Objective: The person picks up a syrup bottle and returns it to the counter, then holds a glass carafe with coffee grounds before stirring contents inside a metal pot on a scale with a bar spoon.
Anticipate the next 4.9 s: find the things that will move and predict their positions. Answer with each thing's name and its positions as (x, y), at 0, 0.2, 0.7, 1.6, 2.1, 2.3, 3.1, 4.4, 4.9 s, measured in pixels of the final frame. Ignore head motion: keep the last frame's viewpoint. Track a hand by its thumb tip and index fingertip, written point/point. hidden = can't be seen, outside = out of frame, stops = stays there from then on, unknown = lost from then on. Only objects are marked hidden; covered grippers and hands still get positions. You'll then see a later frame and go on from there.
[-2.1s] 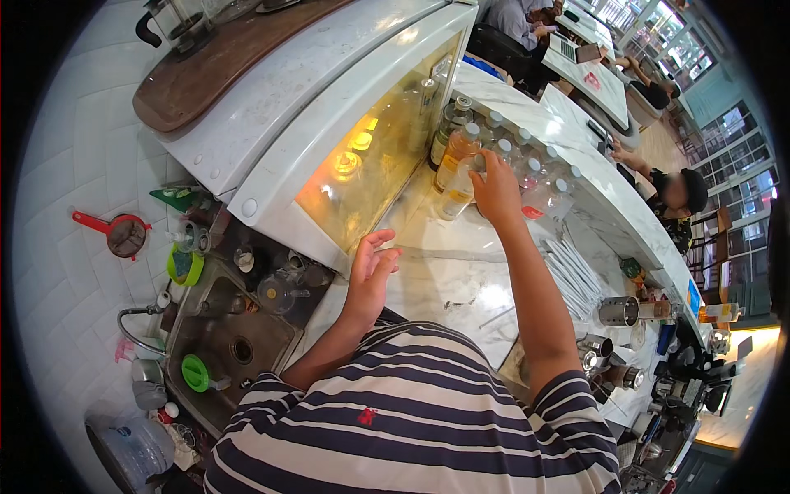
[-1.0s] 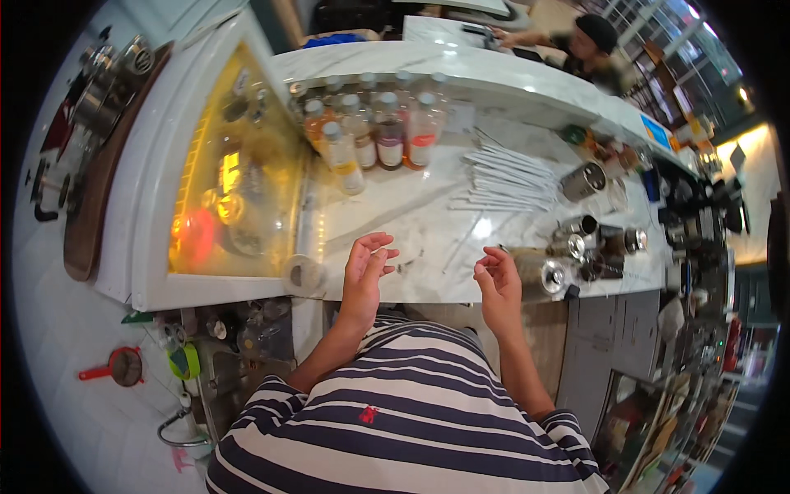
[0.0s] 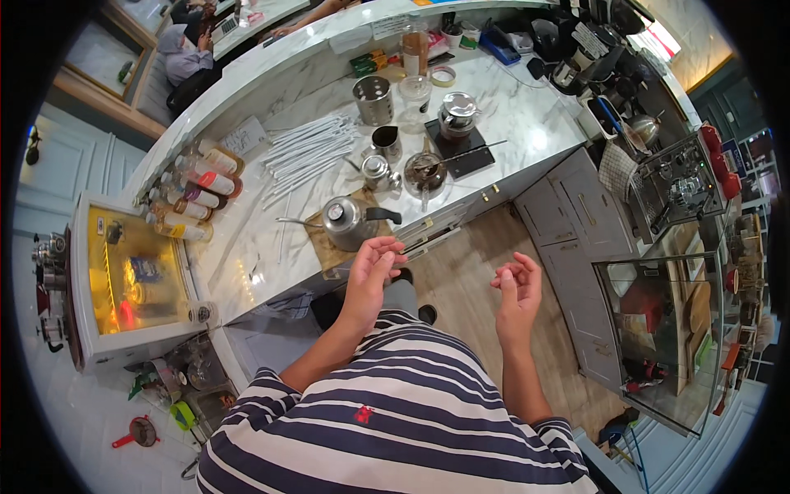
amber syrup bottle with brown label: (413, 52) (413, 52) (413, 52) (413, 52) (414, 54) (425, 57) (503, 62) (375, 264) (323, 329)
left hand: (387, 250)/(393, 238) (413, 225)/(418, 215) (432, 129)/(437, 125) (444, 97)/(440, 96) (446, 106)/(440, 106) (448, 98)/(444, 97) (454, 85)/(440, 78) (345, 349)/(344, 325) (322, 400)/(316, 377)
right hand: (506, 269)/(513, 251) (518, 247)/(526, 230) (553, 146)/(560, 135) (441, 33)/(440, 21) (410, 39)/(410, 30) (427, 38)/(429, 34) (535, 7)/outside (359, 189)/(342, 168) (265, 302)/(251, 286)

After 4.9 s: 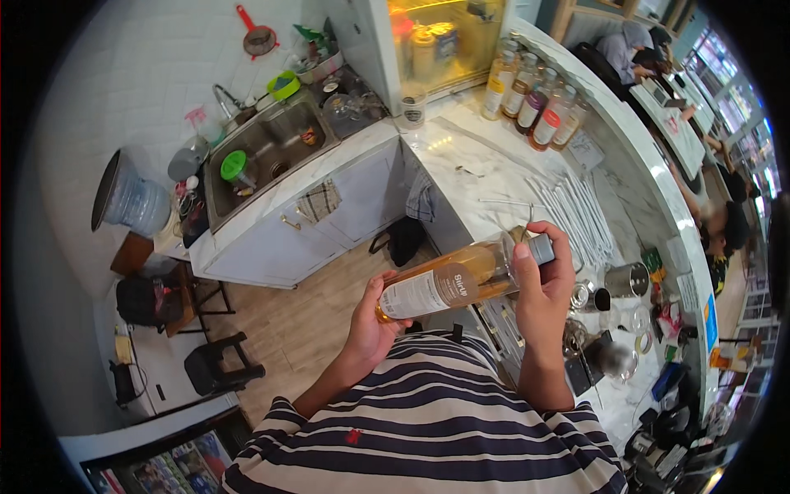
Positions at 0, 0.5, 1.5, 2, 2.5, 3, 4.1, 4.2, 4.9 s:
amber syrup bottle with brown label: (454, 279) (473, 210) (515, 133) (515, 110) stops
left hand: (372, 278)/(394, 269) (397, 209)/(415, 205) (482, 135)/(486, 139) (497, 125)/(498, 128) (493, 124)/(496, 124) (494, 117)/(498, 117) (473, 112)/(478, 116) (470, 113)/(476, 117) (508, 273)/(515, 283)
right hand: (517, 246)/(526, 226) (530, 175)/(536, 161) (536, 107)/(547, 103) (523, 86)/(530, 78) (525, 86)/(532, 79) (521, 82)/(530, 78) (532, 126)/(546, 125) (533, 132)/(547, 131) (498, 358)/(517, 356)

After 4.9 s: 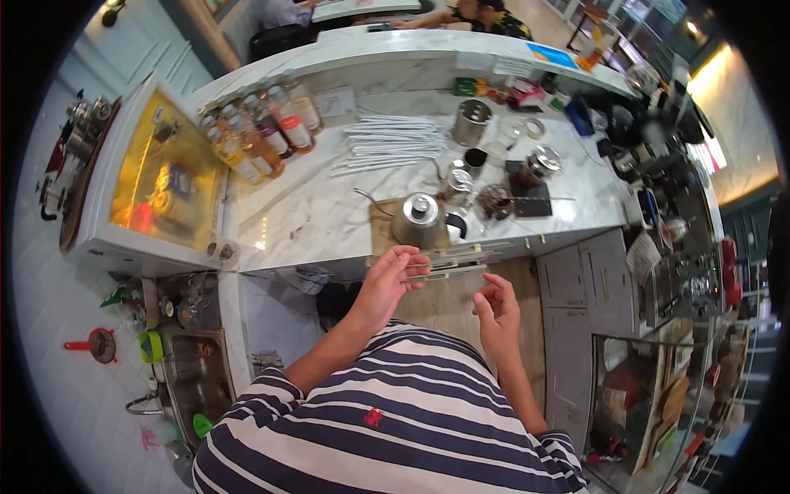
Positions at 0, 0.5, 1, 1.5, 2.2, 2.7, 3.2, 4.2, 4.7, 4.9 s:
mostly empty syrup bottle with orange-yellow label: (595, 52) (595, 52) (595, 52) (595, 52) (595, 52) (593, 42) (610, 66) (620, 133) (602, 160) (596, 184)
left hand: (402, 253)/(415, 249) (518, 276)/(523, 278) (592, 224)/(594, 227) (611, 181)/(612, 185) (588, 144)/(589, 145) (585, 138)/(585, 139) (584, 140)/(585, 141) (600, 165)/(594, 161) (580, 205)/(574, 198) (557, 240)/(551, 230)
right hand: (476, 293)/(483, 273) (557, 321)/(564, 308) (622, 271)/(626, 263) (633, 198)/(633, 191) (610, 85)/(611, 80) (585, 51)/(596, 44) (603, 78)/(606, 69) (635, 154)/(614, 112) (628, 194)/(597, 134) (640, 204)/(590, 144)

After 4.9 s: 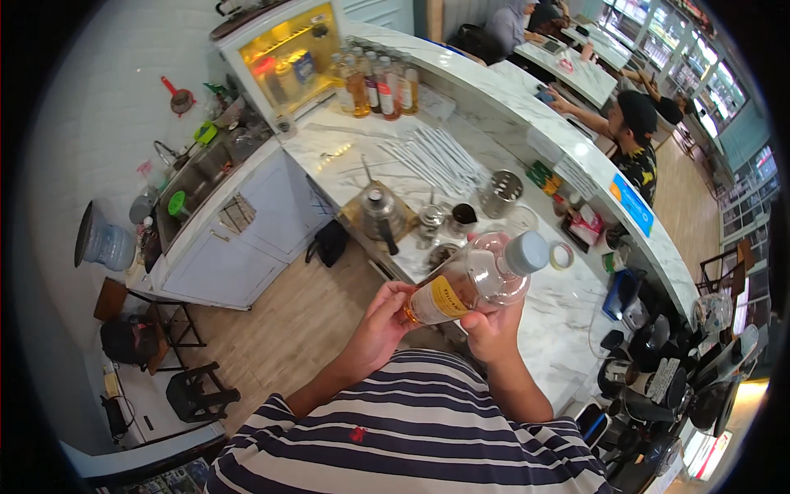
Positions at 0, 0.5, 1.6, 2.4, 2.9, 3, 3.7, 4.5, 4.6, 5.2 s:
mostly empty syrup bottle with orange-yellow label: (469, 282) (326, 250) (322, 160) (351, 118) (363, 93) (367, 92) (373, 95) stops
left hand: (397, 291)/(409, 285) (281, 264)/(293, 263) (297, 168)/(299, 170) (336, 123)/(342, 128) (337, 105)/(344, 108) (338, 105)/(344, 107) (340, 108)/(346, 112) (324, 116)/(331, 120) (321, 122)/(328, 127) (311, 151)/(321, 155)
right hand: (454, 320)/(495, 237) (285, 250)/(361, 192) (293, 144)/(326, 105) (322, 96)/(344, 82) (351, 87)/(369, 73) (355, 86)/(372, 71) (361, 91)/(382, 73) (335, 125)/(357, 114) (329, 136)/(350, 128) (304, 184)/(321, 176)

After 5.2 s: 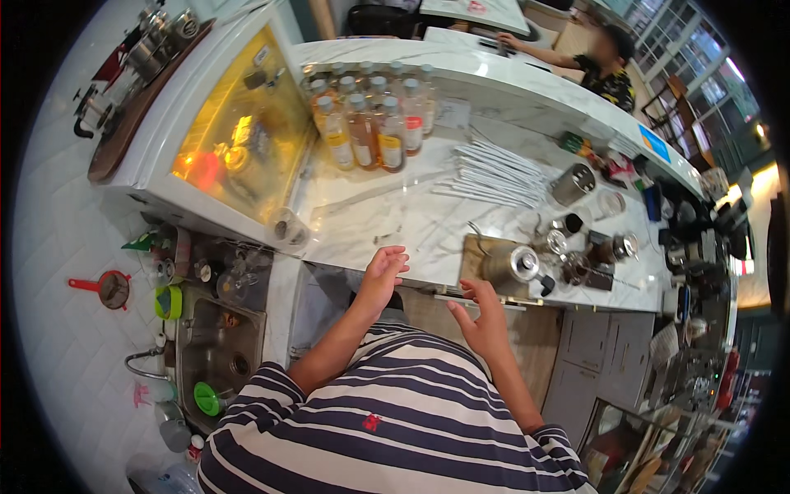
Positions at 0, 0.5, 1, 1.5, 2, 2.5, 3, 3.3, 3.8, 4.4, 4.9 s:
small round metal lid: (626, 246) (626, 246) (626, 246) (626, 246) (626, 246) (627, 241) (619, 265) (611, 268) (620, 268) stops
glass carafe with coffee grounds: (575, 268) (575, 268) (575, 268) (575, 268) (575, 268) (575, 268) (575, 268) (575, 268) (575, 268) (574, 278) (607, 282)
long twisted metal bar spoon: (607, 277) (607, 277) (607, 277) (607, 277) (607, 277) (607, 277) (607, 277) (607, 277) (607, 277) (606, 286) (642, 296)
left hand: (401, 253)/(404, 248) (516, 337)/(517, 330) (577, 327)/(576, 323) (608, 282)/(606, 279) (600, 248)/(596, 247) (603, 255)/(596, 253) (577, 268)/(574, 266) (565, 273)/(561, 272) (551, 284)/(539, 279) (550, 287)/(547, 297) (572, 293)/(570, 307)
right hand: (450, 303)/(464, 280) (531, 385)/(547, 370) (594, 360)/(604, 351) (645, 291)/(657, 281) (628, 258)/(640, 233) (624, 252)/(630, 231) (613, 270)/(619, 256) (604, 278)/(608, 263) (612, 289)/(619, 272) (615, 285)/(605, 286) (644, 302)/(641, 297)

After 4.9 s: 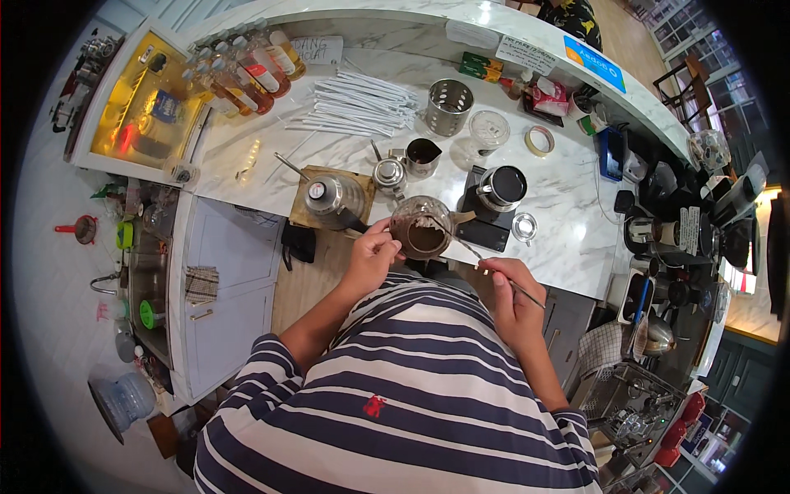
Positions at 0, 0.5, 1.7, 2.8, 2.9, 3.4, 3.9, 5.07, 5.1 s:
glass carafe with coffee grounds: (422, 227) (410, 209) (469, 158) (483, 153) (482, 155) (479, 149) (460, 143) (471, 151) (474, 153)
long twisted metal bar spoon: (485, 262) (484, 279) (548, 227) (545, 222) (547, 225) (546, 194) (575, 223) (586, 228) (583, 228)
left hand: (395, 239)/(391, 256) (373, 227)/(369, 247) (425, 192)/(425, 209) (424, 186)/(428, 206) (424, 186)/(427, 206) (434, 179)/(433, 198) (425, 163)/(428, 186) (427, 175)/(426, 194) (430, 176)/(428, 196)
right hand: (494, 273)/(486, 263) (511, 311)/(504, 297) (593, 265)/(580, 249) (551, 266)/(558, 245) (558, 265)/(559, 245) (606, 221)/(588, 212) (613, 252)/(601, 242) (646, 275)/(633, 259) (646, 277)/(633, 261)

